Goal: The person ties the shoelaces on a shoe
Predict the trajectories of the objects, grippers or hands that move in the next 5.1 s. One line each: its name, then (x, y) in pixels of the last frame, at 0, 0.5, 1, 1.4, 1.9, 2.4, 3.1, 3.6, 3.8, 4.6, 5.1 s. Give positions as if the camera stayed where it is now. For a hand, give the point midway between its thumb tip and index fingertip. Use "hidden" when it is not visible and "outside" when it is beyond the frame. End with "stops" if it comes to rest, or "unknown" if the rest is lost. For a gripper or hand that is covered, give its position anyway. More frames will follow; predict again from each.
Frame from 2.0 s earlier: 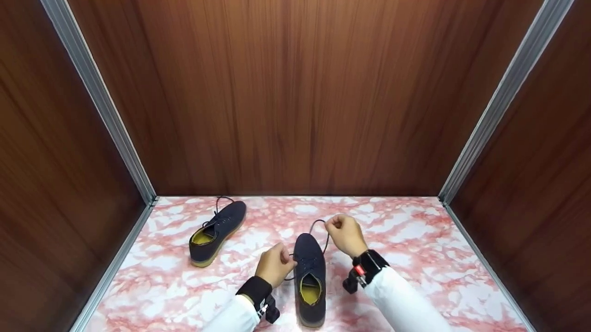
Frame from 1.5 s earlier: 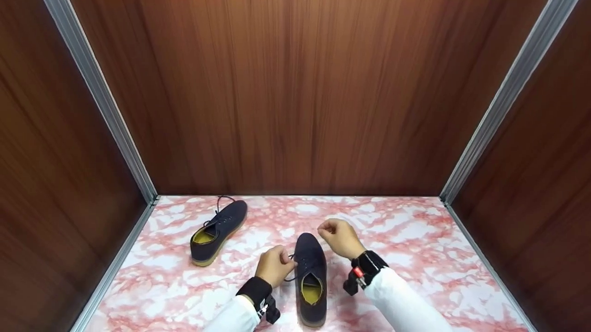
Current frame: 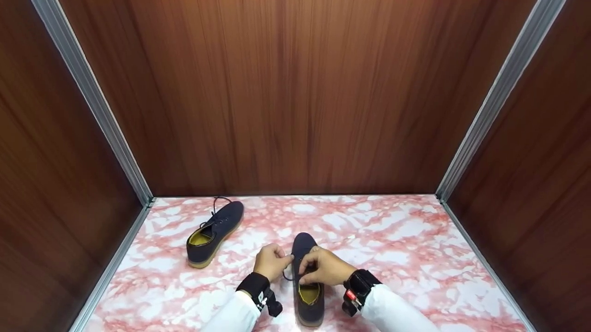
left hand: (292, 255) (293, 252) (293, 252) (285, 248) (292, 256) (288, 255) (285, 252) (289, 261) (294, 264) (317, 284) (301, 260)
right hand: (305, 276) (310, 274) (311, 264) (311, 263) (315, 262) (316, 258) (320, 251) (324, 248) stops

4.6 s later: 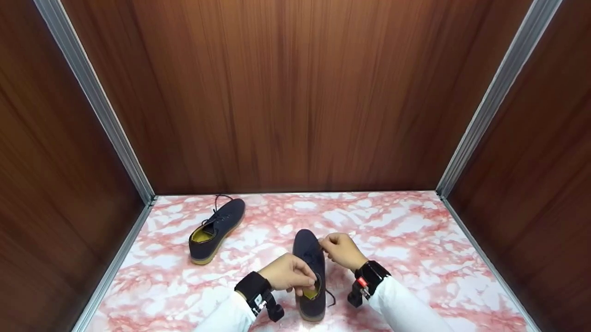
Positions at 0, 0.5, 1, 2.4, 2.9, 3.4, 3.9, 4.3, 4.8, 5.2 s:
left hand: (318, 279) (302, 256) (307, 250) (315, 255) (314, 255) (312, 255) stops
right hand: (326, 243) (326, 243) (326, 241) (318, 230) (331, 223) (328, 253) (321, 275) (322, 272) (325, 263) (323, 258)

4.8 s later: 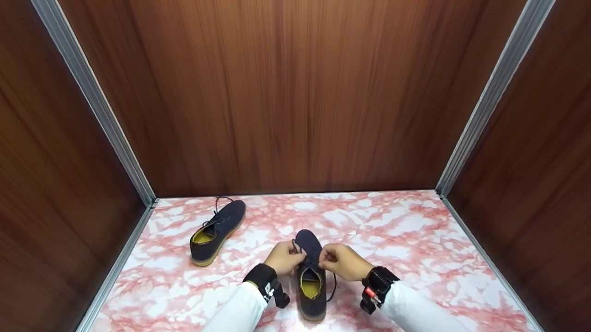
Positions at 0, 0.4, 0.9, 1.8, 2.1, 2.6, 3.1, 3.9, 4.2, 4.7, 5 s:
right hand: (325, 262) (323, 258) (322, 257) (321, 254) (317, 253) (317, 256) (319, 256) (317, 256) (318, 255) stops

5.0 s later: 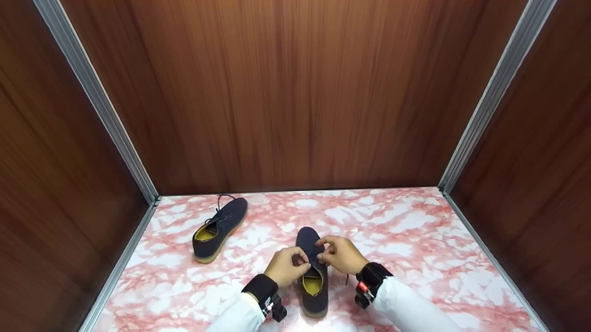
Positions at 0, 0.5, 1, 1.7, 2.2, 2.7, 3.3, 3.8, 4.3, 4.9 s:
left hand: (313, 261) (313, 263) (297, 248) (311, 254) (310, 254) (310, 252) (309, 252) (310, 252) (309, 253) (303, 251)
right hand: (321, 248) (317, 254) (319, 255) (319, 255) (320, 255) (326, 262) (322, 275) (319, 275) (328, 262) (332, 257)

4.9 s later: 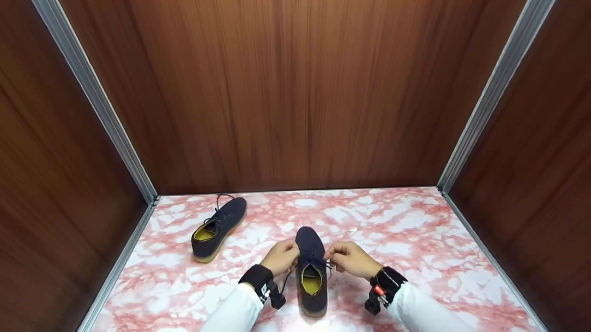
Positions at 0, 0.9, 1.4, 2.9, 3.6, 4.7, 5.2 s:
left hand: (302, 250) (293, 249) (289, 253) (297, 257) (294, 257) (290, 262) (289, 264)
right hand: (331, 257) (336, 243) (342, 250) (348, 253) (351, 252) stops

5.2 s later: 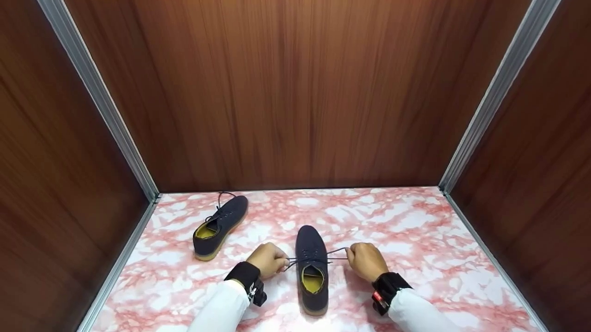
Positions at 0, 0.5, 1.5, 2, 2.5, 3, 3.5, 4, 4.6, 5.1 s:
navy shoe with yellow lining: (312, 269) (312, 269) (312, 269) (312, 269) (312, 269) (313, 270) (313, 270) (315, 268) (331, 236) (348, 222)
dark shoelace: (311, 259) (311, 259) (311, 260) (312, 261) (312, 261) (312, 261) (312, 261) (315, 257) (329, 228) (347, 212)
left hand: (291, 263) (290, 264) (300, 266) (302, 267) (307, 272) (308, 273) (310, 273) (311, 271) (282, 261) (236, 238)
right hand: (354, 251) (355, 252) (350, 249) (332, 265) (321, 288) (319, 297) (320, 297) (328, 289) (345, 257) (361, 239)

